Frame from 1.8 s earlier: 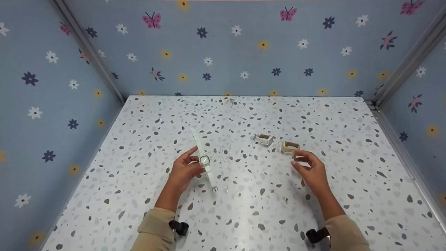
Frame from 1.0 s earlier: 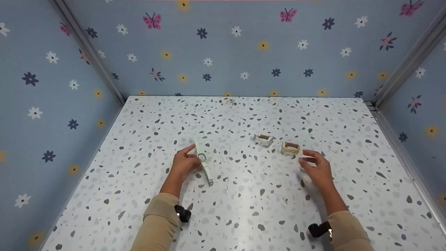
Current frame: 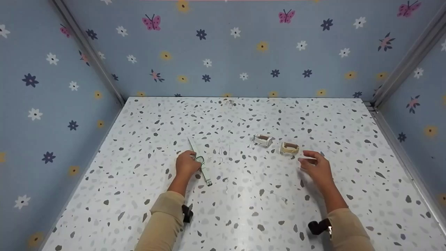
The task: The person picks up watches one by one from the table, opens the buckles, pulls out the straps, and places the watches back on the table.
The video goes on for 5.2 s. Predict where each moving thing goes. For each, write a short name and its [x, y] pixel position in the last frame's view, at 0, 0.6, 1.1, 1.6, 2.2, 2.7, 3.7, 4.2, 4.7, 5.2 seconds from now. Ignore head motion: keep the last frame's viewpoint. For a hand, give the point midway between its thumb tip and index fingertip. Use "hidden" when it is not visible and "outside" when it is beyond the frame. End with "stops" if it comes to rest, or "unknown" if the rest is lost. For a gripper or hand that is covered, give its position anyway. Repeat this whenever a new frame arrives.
pale yellow wristwatch: [289, 149] [289, 149] [289, 149] [289, 149] [289, 149] [288, 149] [288, 152] [285, 154] [277, 154] [274, 158]
left hand: [193, 156] [198, 153] [212, 152] [232, 151] [249, 154] [253, 151] [262, 149] [261, 149] [262, 151] [263, 153]
right hand: [296, 152] [298, 151] [298, 148] [296, 146] [294, 144] [293, 143] [291, 146] [288, 149] [277, 147] [274, 149]

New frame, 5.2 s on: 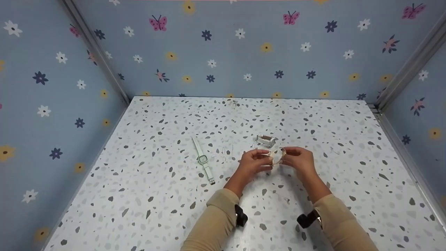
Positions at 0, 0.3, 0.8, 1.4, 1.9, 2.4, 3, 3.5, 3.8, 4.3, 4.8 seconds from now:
pale yellow wristwatch: [277, 158] [275, 158] [273, 159] [270, 159] [269, 167] [267, 173] stops
left hand: [266, 153] [267, 157] [263, 155] [260, 158] [258, 160] [259, 168] [258, 170] [257, 171] [255, 171] stops
right hand: [277, 149] [276, 152] [273, 152] [270, 154] [267, 162] [263, 168] [263, 171] [264, 173] [263, 173] [265, 173] [261, 171]

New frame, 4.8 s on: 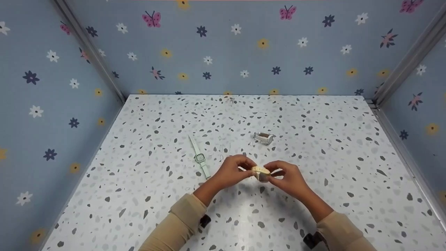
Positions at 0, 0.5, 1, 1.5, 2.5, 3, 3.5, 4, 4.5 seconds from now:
left hand: [251, 167] [251, 169] [253, 168] [252, 167] [251, 170] [248, 166] [247, 162] [248, 153] [246, 156]

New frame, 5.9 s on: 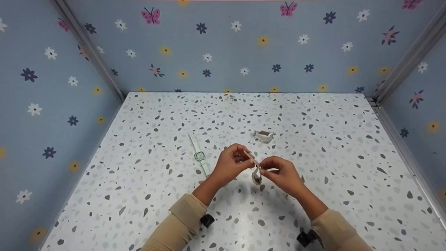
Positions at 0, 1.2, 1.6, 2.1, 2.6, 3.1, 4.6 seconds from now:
left hand: [247, 154] [247, 154] [244, 151] [244, 149] [242, 147] [243, 150] [250, 166]

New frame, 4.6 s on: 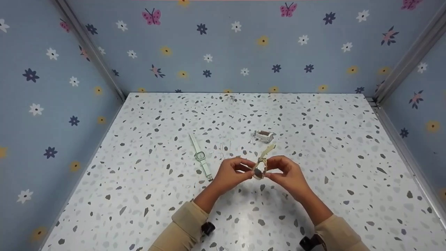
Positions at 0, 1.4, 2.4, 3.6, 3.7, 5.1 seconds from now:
pale yellow wristwatch: [260, 167] [260, 172] [259, 173] [258, 173] [257, 172] [249, 165]
left hand: [250, 166] [248, 170] [247, 170] [246, 171] [246, 171] [238, 158]
right hand: [260, 165] [259, 163] [259, 162] [262, 162] [262, 162] [269, 159]

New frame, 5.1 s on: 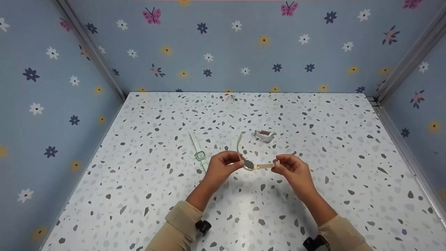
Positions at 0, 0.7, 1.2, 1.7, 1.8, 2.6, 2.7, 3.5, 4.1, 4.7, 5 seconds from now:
pale yellow wristwatch: [249, 165] [248, 161] [255, 165] [258, 169] [258, 169] [268, 166] [270, 165] [290, 161] [305, 156] stops
left hand: [238, 157] [245, 151] [249, 150] [252, 153] [253, 154] [246, 154] [245, 154] [238, 155] [238, 152] [241, 145] [244, 143]
right hand: [270, 159] [262, 164] [252, 161] [255, 159] [254, 160] [265, 156] [266, 155] [287, 150] [301, 146] [304, 149] [302, 150]

